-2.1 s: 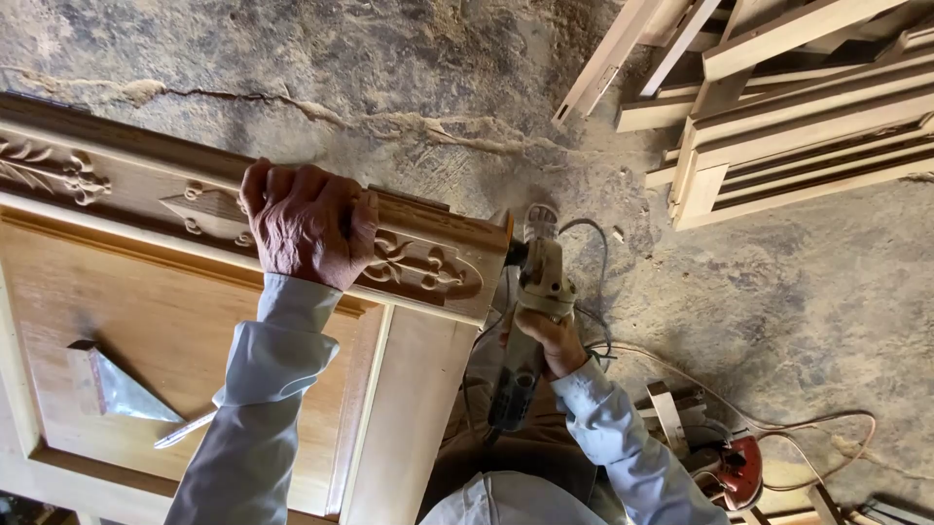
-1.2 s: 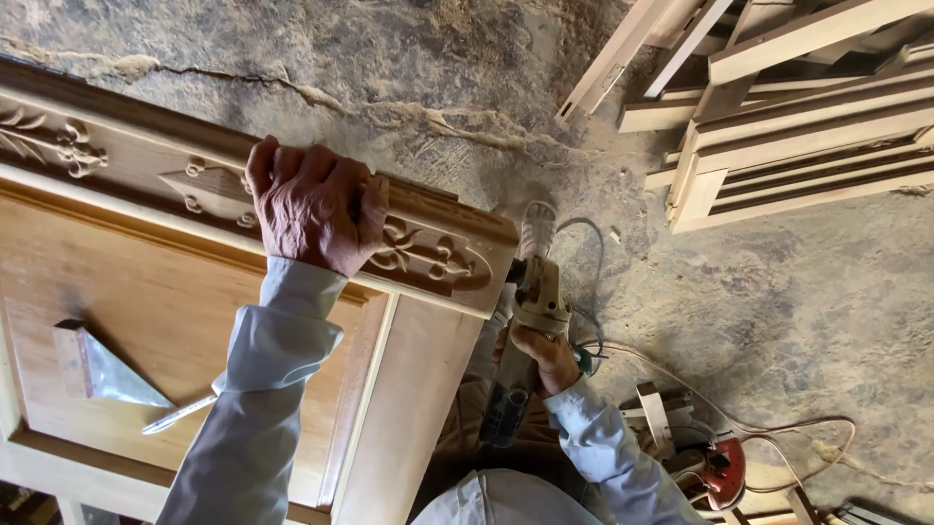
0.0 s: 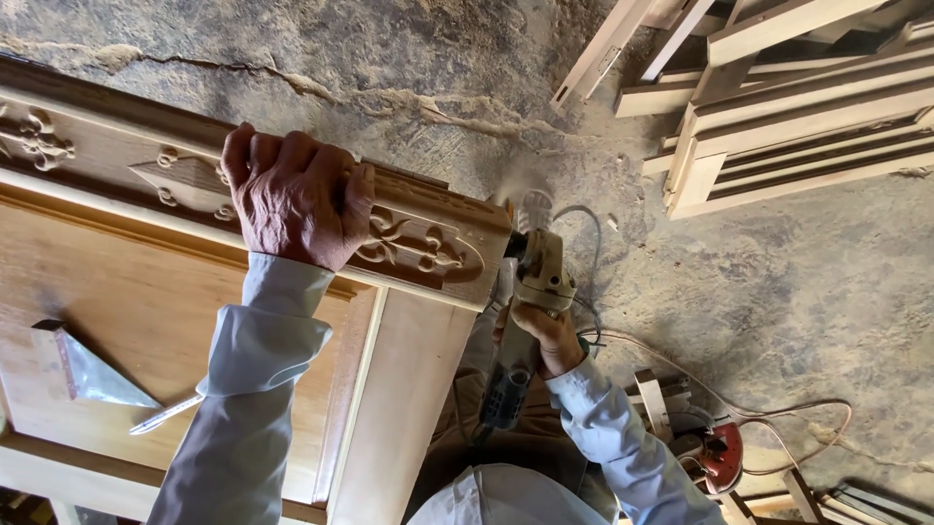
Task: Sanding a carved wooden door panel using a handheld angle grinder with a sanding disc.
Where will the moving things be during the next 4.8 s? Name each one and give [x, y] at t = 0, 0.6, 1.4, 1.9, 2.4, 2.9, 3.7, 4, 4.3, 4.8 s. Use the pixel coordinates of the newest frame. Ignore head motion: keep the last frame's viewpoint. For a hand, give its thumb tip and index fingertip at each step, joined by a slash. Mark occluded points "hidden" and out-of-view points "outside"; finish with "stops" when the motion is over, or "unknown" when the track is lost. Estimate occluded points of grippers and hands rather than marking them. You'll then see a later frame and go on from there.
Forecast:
angle grinder with orange sanding disc: [530, 321] [530, 323] [529, 342] [518, 326] [521, 332] [525, 323] [532, 340] [534, 338] [525, 331] [526, 335]
right hand: [513, 312]/[503, 301] [514, 316]/[504, 317] [507, 342]/[491, 346] [505, 317]/[503, 315] [501, 329]/[498, 332] [506, 318]/[502, 318] [513, 346]/[511, 328] [502, 336]/[501, 337] [505, 322]/[490, 327] [514, 336]/[505, 323]

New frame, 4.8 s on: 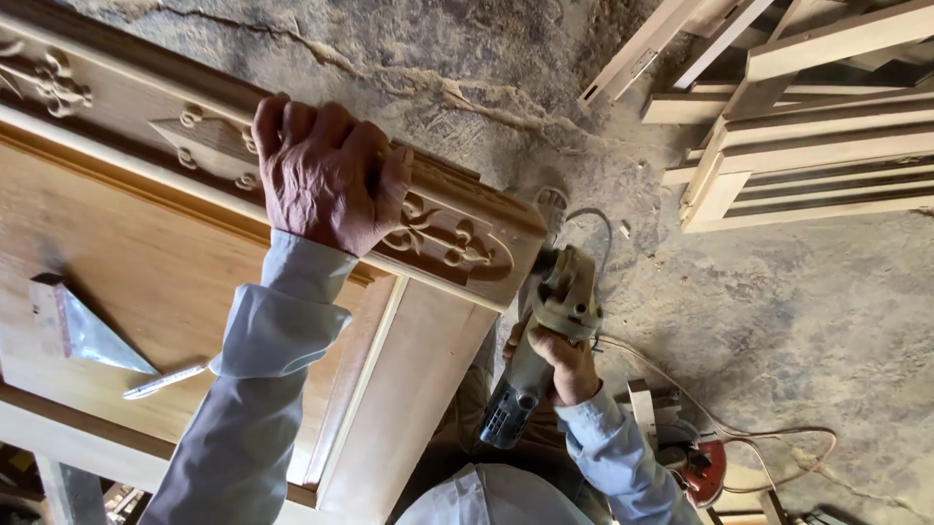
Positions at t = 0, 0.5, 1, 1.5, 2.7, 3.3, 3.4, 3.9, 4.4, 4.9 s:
angle grinder with orange sanding disc: [543, 338] [537, 363] [533, 366] [546, 342] [548, 366] [546, 365] [547, 370] [552, 362] [554, 360] [543, 335]
right hand: [532, 339]/[522, 324] [526, 361]/[512, 351] [524, 365]/[509, 366] [533, 343]/[522, 342] [532, 368]/[519, 356] [533, 369]/[534, 330] [532, 372]/[531, 343] [544, 360]/[538, 330] [542, 362]/[542, 320] [536, 322]/[532, 310]

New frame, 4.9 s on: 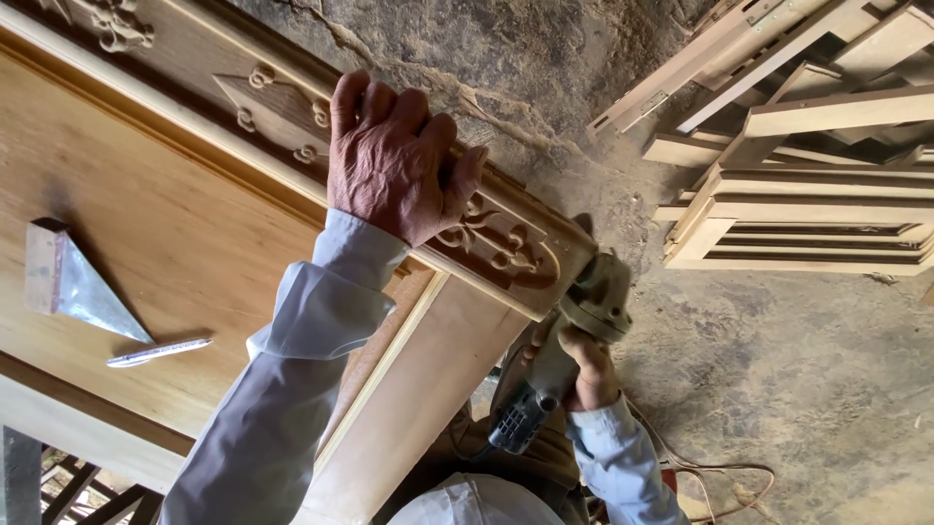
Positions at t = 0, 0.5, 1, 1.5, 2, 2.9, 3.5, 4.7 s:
angle grinder with orange sanding disc: [563, 347] [573, 338] [568, 344] [573, 344] [578, 346] [577, 351] [580, 362] [558, 385]
left hand: [475, 141]/[433, 151] [482, 141]/[432, 157] [481, 154]/[428, 160] [478, 156]/[431, 162] [485, 155]/[433, 159] [487, 158]/[429, 166] [480, 143]/[434, 159] [483, 143]/[436, 154]
right hand: [558, 334]/[553, 322] [563, 332]/[547, 336] [551, 319]/[541, 318] [561, 330]/[551, 330] [559, 317]/[545, 317] [560, 343]/[545, 337] [565, 362]/[553, 338] [549, 385]/[541, 359]

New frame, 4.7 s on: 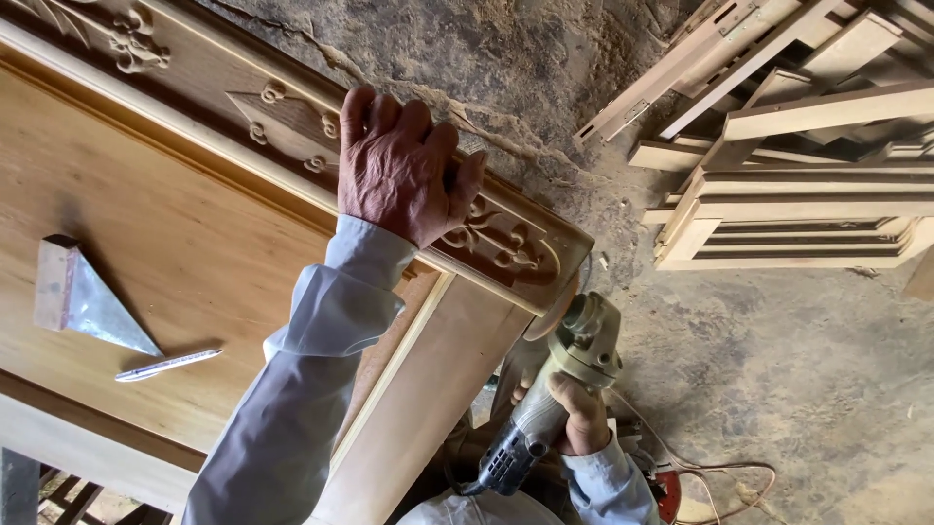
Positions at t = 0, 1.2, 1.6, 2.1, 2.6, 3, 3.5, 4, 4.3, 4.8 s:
angle grinder with orange sanding disc: [559, 382] [570, 337] [573, 334] [575, 335] [585, 337] [575, 360] [549, 383] [552, 380] [554, 379] [561, 372]
right hand: [551, 382]/[542, 359] [562, 323]/[553, 317] [562, 322]/[544, 334] [563, 326]/[546, 332] [574, 332]/[557, 330] [563, 355]/[541, 347] [541, 378]/[526, 371] [542, 374]/[533, 333] [546, 371]/[528, 363] [551, 364]/[537, 348]

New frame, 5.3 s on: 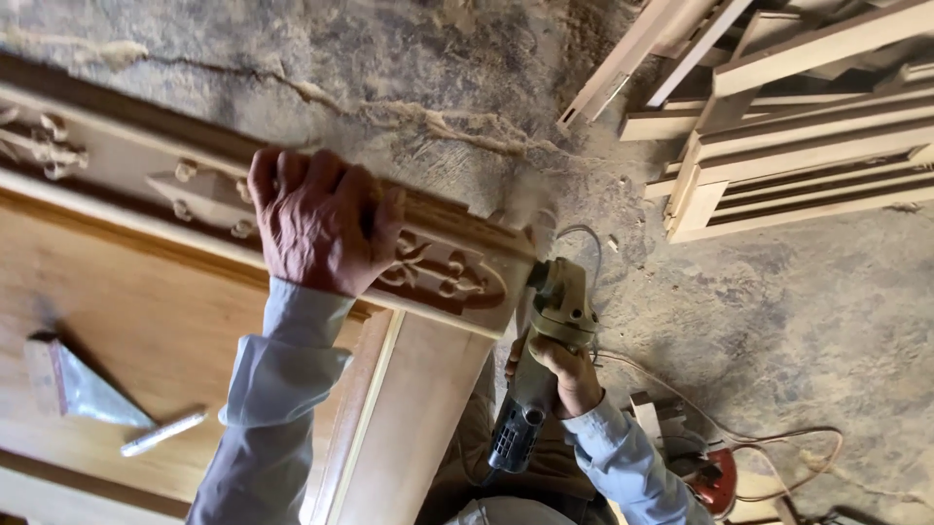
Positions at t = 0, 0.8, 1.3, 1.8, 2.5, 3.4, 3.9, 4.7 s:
angle grinder with orange sanding disc: [543, 354] [554, 369] [548, 393] [556, 387] [554, 365] [585, 352] [549, 378] [543, 384]
left hand: [394, 185]/[358, 211] [391, 184]/[360, 204] [391, 183]/[357, 208] [401, 182]/[364, 197] [390, 184]/[358, 202] [364, 179]/[342, 194] [438, 186]/[402, 205] [448, 204]/[413, 196]
right hand: [528, 342]/[515, 355] [540, 364]/[526, 350] [534, 392]/[524, 370] [548, 384]/[540, 350] [543, 363]/[533, 348] [569, 347]/[567, 336] [536, 374]/[533, 356] [531, 379]/[522, 345]

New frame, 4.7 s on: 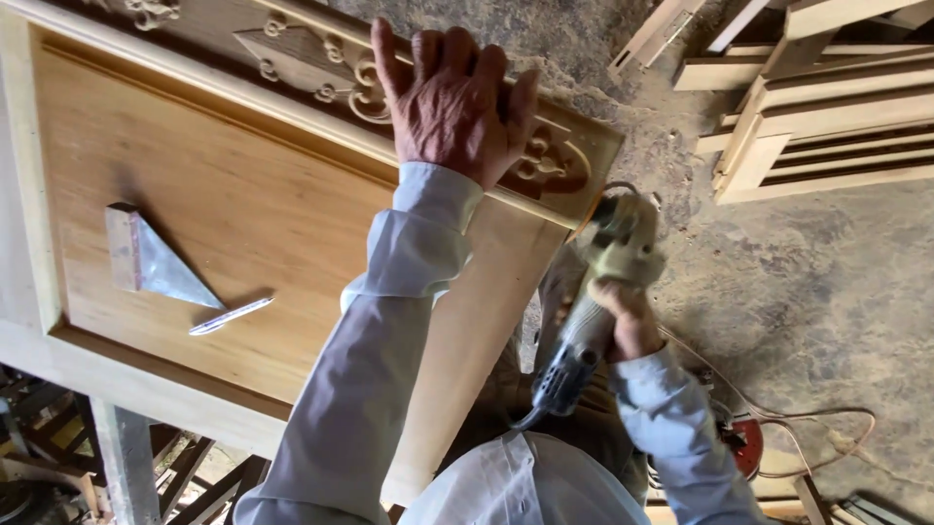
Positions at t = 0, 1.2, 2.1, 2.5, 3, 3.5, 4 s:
angle grinder with orange sanding disc: [600, 298] [615, 277] [596, 293] [602, 270] [602, 261] [617, 252] [612, 255]
left hand: [534, 74]/[492, 74] [537, 71]/[498, 74] [530, 75]/[494, 78] [527, 64]/[486, 80] [517, 66]/[471, 89] stops
right hand: [589, 290]/[579, 261] [605, 271]/[597, 237] [585, 283]/[568, 290] [586, 261]/[574, 250] [587, 253]/[576, 246] [604, 239]/[596, 231] [598, 248]/[589, 232]

